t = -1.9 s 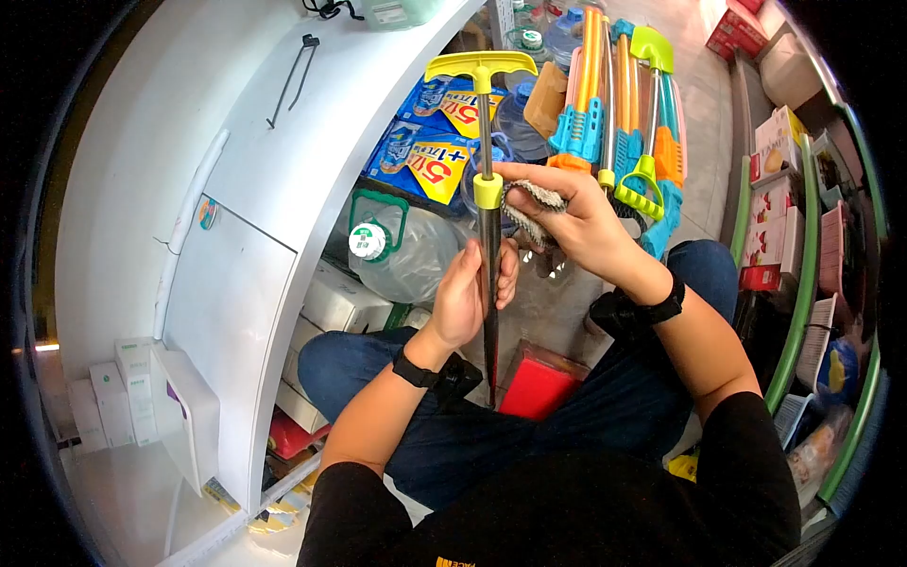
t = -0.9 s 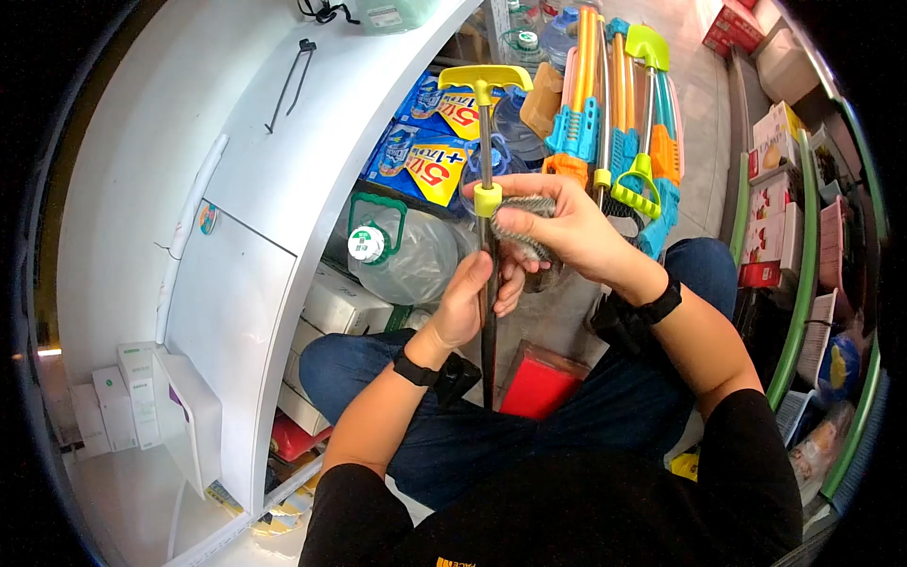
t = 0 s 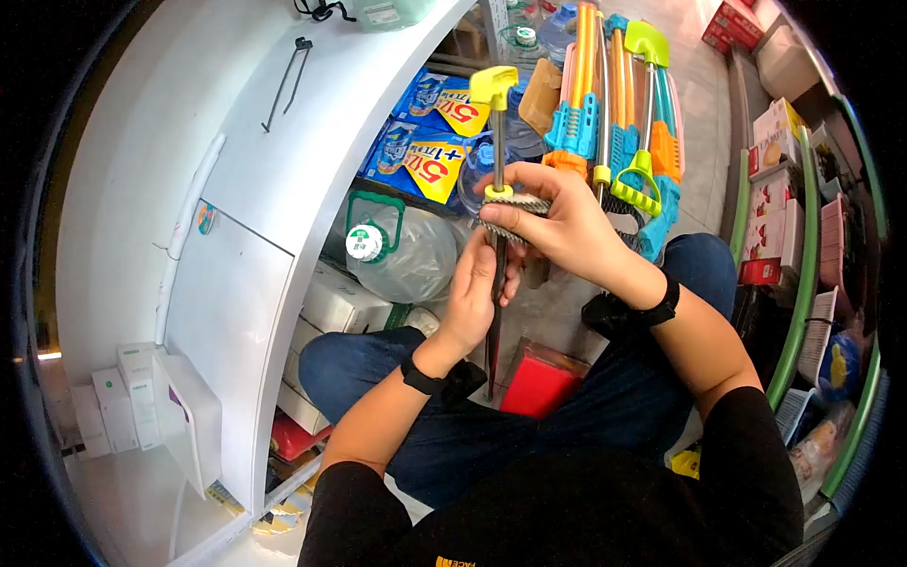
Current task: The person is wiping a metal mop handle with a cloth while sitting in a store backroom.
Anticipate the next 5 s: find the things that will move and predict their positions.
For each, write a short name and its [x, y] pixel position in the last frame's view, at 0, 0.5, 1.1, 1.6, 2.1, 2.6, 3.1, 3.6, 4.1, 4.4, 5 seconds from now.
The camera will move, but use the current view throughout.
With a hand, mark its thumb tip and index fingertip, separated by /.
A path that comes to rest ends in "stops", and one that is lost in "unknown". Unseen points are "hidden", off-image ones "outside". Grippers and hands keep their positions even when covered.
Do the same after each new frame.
metal tube with yellow T-handle: [499, 213] [492, 224] [486, 224] [497, 228] [488, 240] [499, 235] [501, 233] [515, 251] [494, 232] [497, 234] [507, 238]
gray cleaning cloth: [514, 220] [533, 216] [521, 231] [520, 227] [529, 228] [537, 245] [546, 243] [553, 225] [548, 227] [543, 236] [544, 242]
left hand: [484, 241]/[514, 249] [468, 240]/[504, 271] [464, 238]/[494, 279] [477, 242]/[504, 282] [461, 245]/[519, 279] [504, 258]/[492, 235] [514, 258]/[487, 243] [496, 275]/[524, 275] [477, 239]/[510, 249] [494, 251]/[515, 248] [493, 249]/[519, 242]
right hand: [488, 211]/[487, 198] [509, 206]/[494, 187] [498, 219]/[487, 196] [495, 223]/[488, 209] [504, 210]/[480, 212] [521, 215]/[490, 228] [528, 201]/[494, 219] [521, 200]/[507, 214] [523, 210]/[486, 203] [529, 202]/[478, 210] [523, 212]/[487, 231]

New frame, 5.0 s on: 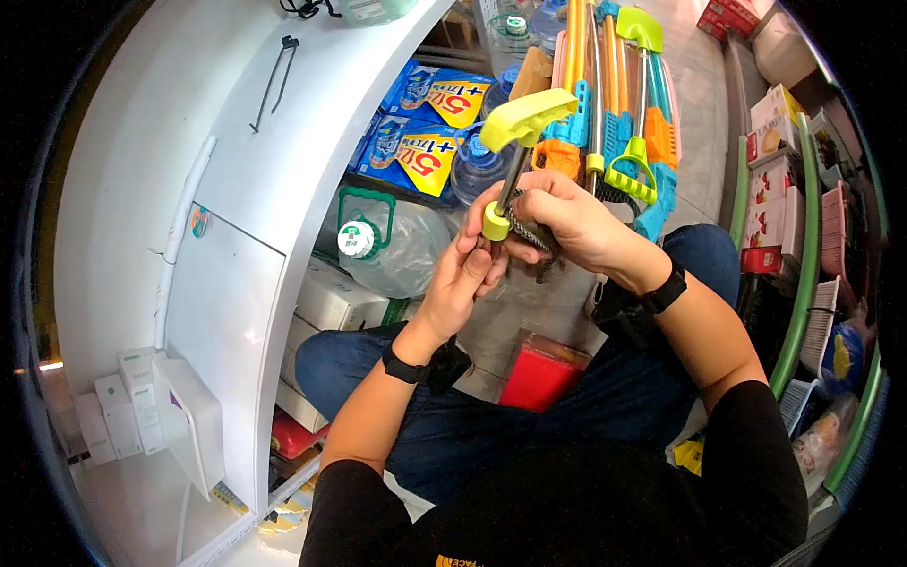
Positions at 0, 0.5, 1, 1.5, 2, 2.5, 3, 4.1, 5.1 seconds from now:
metal tube with yellow T-handle: [495, 231] [507, 263] [480, 240] [497, 228] [520, 258] [486, 237] [494, 245] [470, 209] [477, 210]
gray cleaning cloth: [531, 234] [522, 226] [529, 234] [537, 228] [525, 216] [526, 218] [519, 217] [511, 219] [535, 178]
left hand: [480, 243]/[509, 234] [479, 261]/[540, 270] [454, 223]/[496, 247] [504, 255]/[482, 233] [492, 272]/[517, 262] [482, 252]/[503, 261] [485, 260]/[512, 243] [470, 222]/[492, 216] [472, 222]/[501, 234]
right hand: [509, 204]/[472, 225] [493, 212]/[486, 243] [510, 183]/[466, 211] [516, 193]/[485, 214] [505, 207]/[499, 236] [511, 183]/[473, 203] [507, 210]/[481, 229] [496, 187]/[466, 178] [549, 132]/[509, 142]

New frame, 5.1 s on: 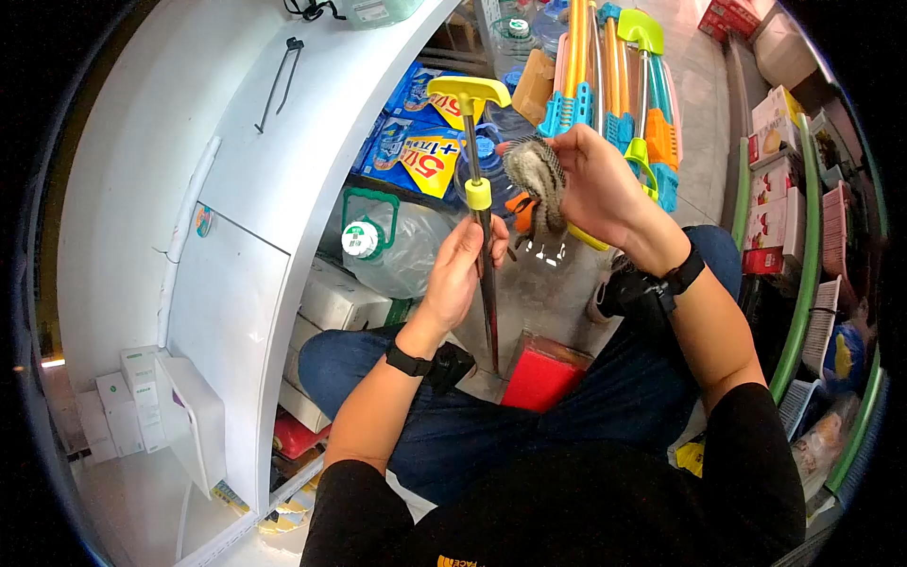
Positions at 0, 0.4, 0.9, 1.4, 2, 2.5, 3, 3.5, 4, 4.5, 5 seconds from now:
metal tube with yellow T-handle: [480, 210] [502, 216] [505, 216] [501, 213] [496, 215] [500, 217] [509, 219] [501, 214] [495, 215] [496, 222] [505, 226]
gray cleaning cloth: [537, 179] [527, 196] [543, 192] [533, 206] [538, 212] [540, 212] [551, 195] [542, 205] [533, 212] [534, 212] [545, 186]
left hand: [475, 222]/[503, 234] [502, 232]/[516, 237] [502, 233]/[515, 242] [499, 231]/[510, 244] [490, 226]/[508, 228] [511, 243]/[494, 239] [497, 237]/[514, 240] [498, 233]/[508, 231] [497, 234]/[504, 229] [509, 243]/[485, 243] [522, 252]/[497, 249]
right hand: [551, 133]/[512, 143] [534, 139]/[505, 134] [533, 138]/[512, 131] [514, 145]/[499, 153] [503, 161]/[492, 174] [501, 172]/[496, 179] [532, 126]/[525, 147] [516, 146]/[512, 161] [501, 168]/[498, 179] [504, 164]/[496, 172] [536, 120]/[521, 121]

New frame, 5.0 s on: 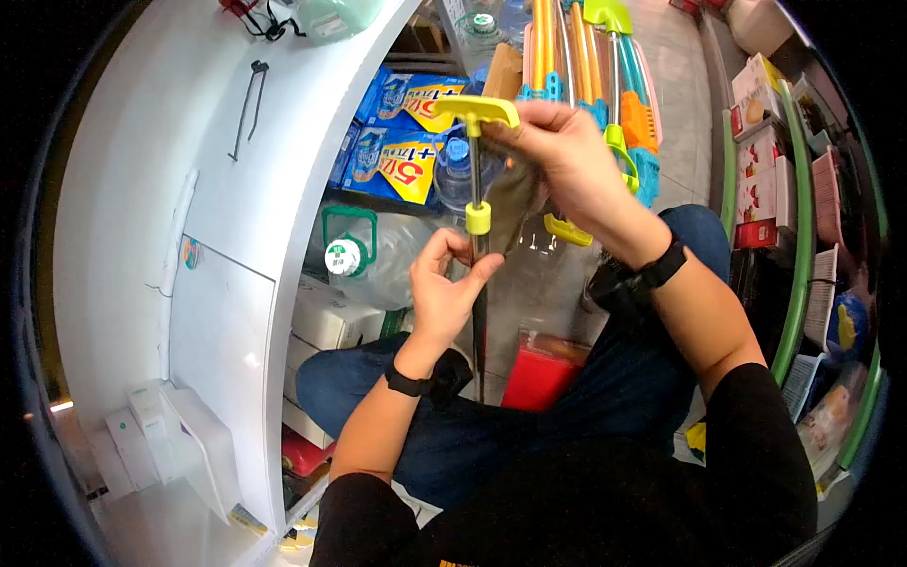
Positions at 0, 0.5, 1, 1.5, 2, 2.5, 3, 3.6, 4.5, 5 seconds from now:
metal tube with yellow T-handle: [479, 234] [432, 215] [421, 212] [437, 225] [423, 236] [406, 254] [437, 248] [497, 285] [470, 264] [426, 238]
gray cleaning cloth: [510, 191] [511, 179] [496, 199] [513, 169] [503, 170] [490, 167] [467, 222] [476, 246] [431, 231] [481, 199]
left hand: [499, 258]/[473, 257] [430, 229]/[455, 222] [417, 227]/[444, 223] [443, 235]/[452, 218] [442, 233]/[441, 217] [404, 248]/[424, 237] [436, 249]/[452, 225] [480, 260]/[490, 244] [460, 253]/[470, 242] [423, 237]/[443, 234]
right hand: [493, 123]/[479, 125] [531, 92]/[488, 101] [490, 128]/[456, 144] [487, 140]/[524, 162] [510, 147]/[518, 144] [509, 127]/[464, 116] [465, 202]/[442, 163] [441, 268]/[435, 209] [461, 246]/[437, 222] [510, 134]/[464, 138]

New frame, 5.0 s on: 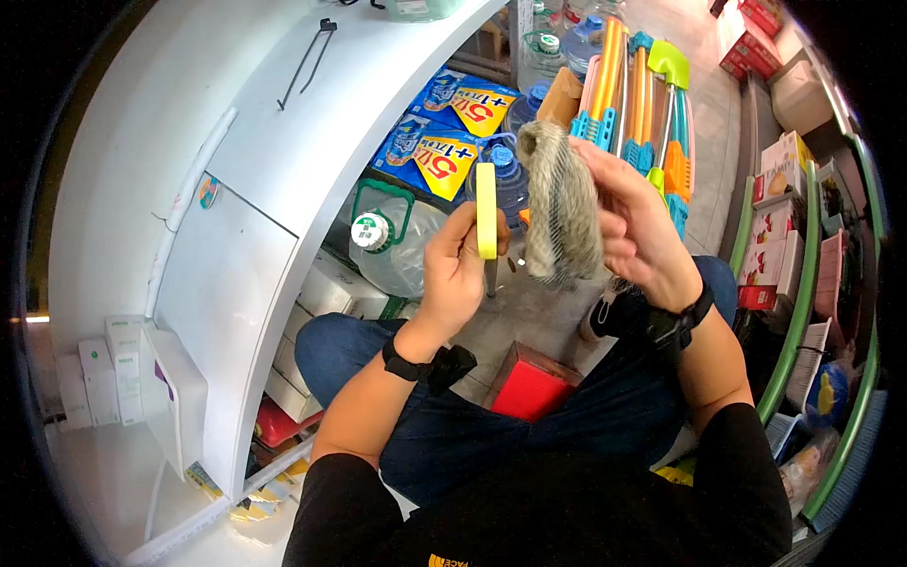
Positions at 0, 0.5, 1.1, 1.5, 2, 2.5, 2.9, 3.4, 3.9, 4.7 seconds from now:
metal tube with yellow T-handle: [488, 227] [524, 191] [512, 189] [514, 198] [515, 197] [516, 197] [516, 197] [486, 228] [501, 261] [507, 254]
gray cleaning cloth: [558, 203] [510, 246] [503, 250] [509, 252] [533, 239] [558, 274] [581, 223] [570, 205] [560, 252] [568, 260]
left hand: [486, 225]/[503, 228] [523, 254]/[520, 217] [527, 258]/[519, 225] [527, 261]/[520, 229] [521, 260]/[538, 238] [537, 280]/[558, 264] [527, 271]/[522, 228] [483, 218]/[505, 232] [498, 225]/[518, 232] [498, 231]/[518, 249]
right hand: [598, 154]/[557, 144] [506, 281]/[508, 222] [518, 262]/[506, 222] [514, 282]/[503, 245] [528, 253]/[511, 192] [552, 201]/[531, 221] [675, 181]/[641, 170] [578, 212]/[570, 162] [559, 179]/[523, 201] [549, 195]/[527, 219]

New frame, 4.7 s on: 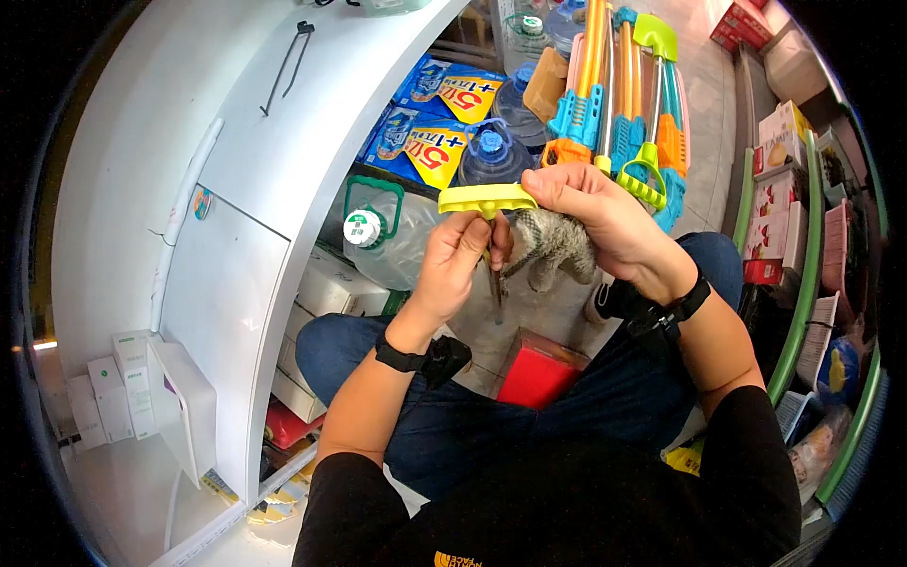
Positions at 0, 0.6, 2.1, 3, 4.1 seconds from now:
metal tube with yellow T-handle: [490, 241] [496, 251] [500, 210] [503, 243] [509, 250]
gray cleaning cloth: [553, 244] [563, 246] [546, 257] [540, 222] [557, 242]
left hand: [480, 219]/[504, 235] [500, 221]/[513, 233] [499, 235]/[504, 216] [498, 226]/[495, 215] [514, 233]/[507, 226]
right hand: [527, 177]/[507, 204] [534, 205]/[521, 209] [532, 184]/[516, 214] [540, 171]/[518, 197] [532, 180]/[516, 201]

